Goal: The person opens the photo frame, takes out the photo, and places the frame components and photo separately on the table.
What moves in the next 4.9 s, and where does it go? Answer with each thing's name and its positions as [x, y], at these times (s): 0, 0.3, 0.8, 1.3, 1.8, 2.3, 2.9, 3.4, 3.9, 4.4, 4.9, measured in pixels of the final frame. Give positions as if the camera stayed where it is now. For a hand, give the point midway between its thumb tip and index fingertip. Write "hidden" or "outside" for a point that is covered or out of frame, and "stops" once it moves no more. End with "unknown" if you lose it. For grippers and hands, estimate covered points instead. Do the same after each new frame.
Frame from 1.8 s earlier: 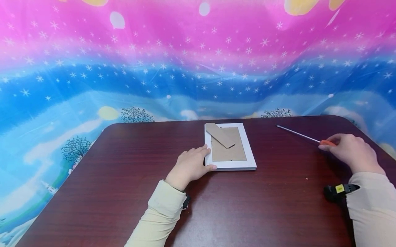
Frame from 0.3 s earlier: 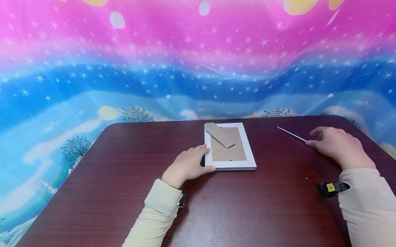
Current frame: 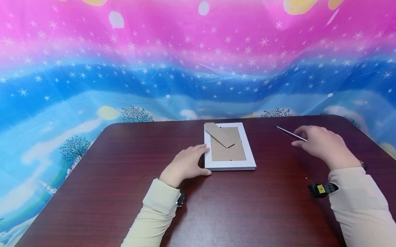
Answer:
brown backing board with stand: [227, 144] [227, 144] [227, 144] [227, 144] [227, 144] [227, 143] [226, 139] [225, 135] [226, 133] [226, 134] hidden
left hand: [212, 160] [211, 161] [212, 162] [214, 163] [214, 163] [214, 163] [213, 158] [210, 147] [211, 142] [214, 141] [214, 138]
right hand: [297, 139] [282, 142] [261, 151] [254, 160] [251, 163] [251, 163] [250, 157] [251, 147] [254, 140] [257, 137] [259, 134]

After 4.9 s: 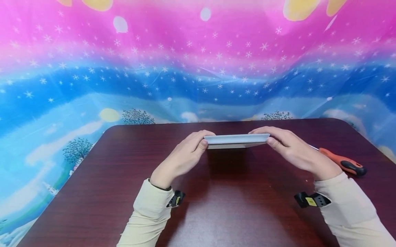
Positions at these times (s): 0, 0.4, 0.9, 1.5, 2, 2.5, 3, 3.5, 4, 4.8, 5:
left hand: [215, 140] [215, 137] [214, 136] [212, 133] [212, 132] [214, 139] [216, 138] [216, 138] [217, 138] [218, 134] [218, 130]
right hand: [259, 137] [262, 135] [263, 132] [264, 127] [265, 124] [264, 125] [254, 135] [251, 141] [250, 141] [250, 136] [249, 134]

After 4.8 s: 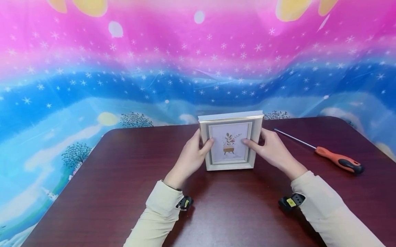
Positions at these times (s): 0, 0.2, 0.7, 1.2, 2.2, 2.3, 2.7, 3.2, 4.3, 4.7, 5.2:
white photo frame: [230, 141] [230, 141] [227, 141] [227, 147] [225, 153] stops
photo of a potted plant: [230, 143] [230, 142] [227, 142] [226, 147] [224, 153] stops
clear cover sheet: [230, 143] [230, 142] [227, 142] [226, 147] [224, 153] stops
left hand: [215, 135] [214, 131] [211, 130] [211, 136] [209, 147] [209, 147] [208, 147] [211, 147] [212, 152] [211, 151] [210, 149]
right hand: [246, 136] [246, 135] [243, 131] [242, 136] [237, 149] [237, 149] [239, 149] [241, 147] [239, 151] [240, 152] [243, 148]

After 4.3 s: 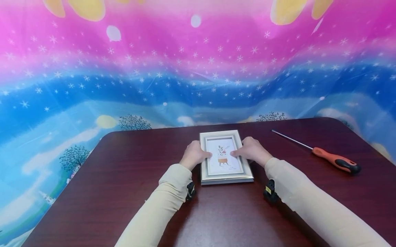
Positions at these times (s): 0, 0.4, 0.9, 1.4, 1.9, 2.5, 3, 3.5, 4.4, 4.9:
white photo frame: [224, 156] [225, 156] [225, 155] [226, 156] [225, 156] [223, 154] [221, 154] [219, 152] [210, 153] [196, 151]
left hand: [210, 153] [209, 152] [208, 150] [211, 152] [211, 154] [210, 154] [205, 159] [201, 154] [192, 153] [179, 153]

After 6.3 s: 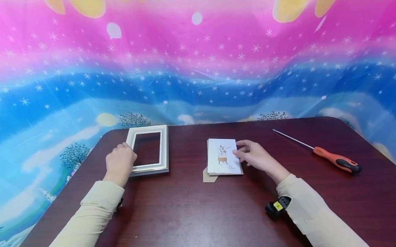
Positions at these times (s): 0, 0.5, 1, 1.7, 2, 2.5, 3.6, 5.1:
white photo frame: [146, 150] [134, 153] [132, 156] stops
left hand: [129, 151] [117, 159] [115, 161] [116, 166] [116, 166] [118, 158] [175, 152] [187, 153]
right hand: [237, 148] [238, 149] [239, 147] [238, 148] [238, 148] [238, 148] [235, 150] [228, 159]

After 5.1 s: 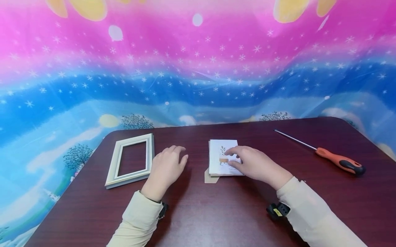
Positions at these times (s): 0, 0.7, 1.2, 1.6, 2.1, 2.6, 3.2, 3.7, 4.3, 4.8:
clear cover sheet: [224, 156] [224, 156] [224, 157] [224, 157] [224, 156] [224, 156] [226, 157] [235, 157] [243, 157] [244, 157]
right hand: [229, 160] [227, 170] [229, 170] [228, 168] [232, 171] [232, 170] [238, 172] [246, 172] [252, 172] [253, 172]

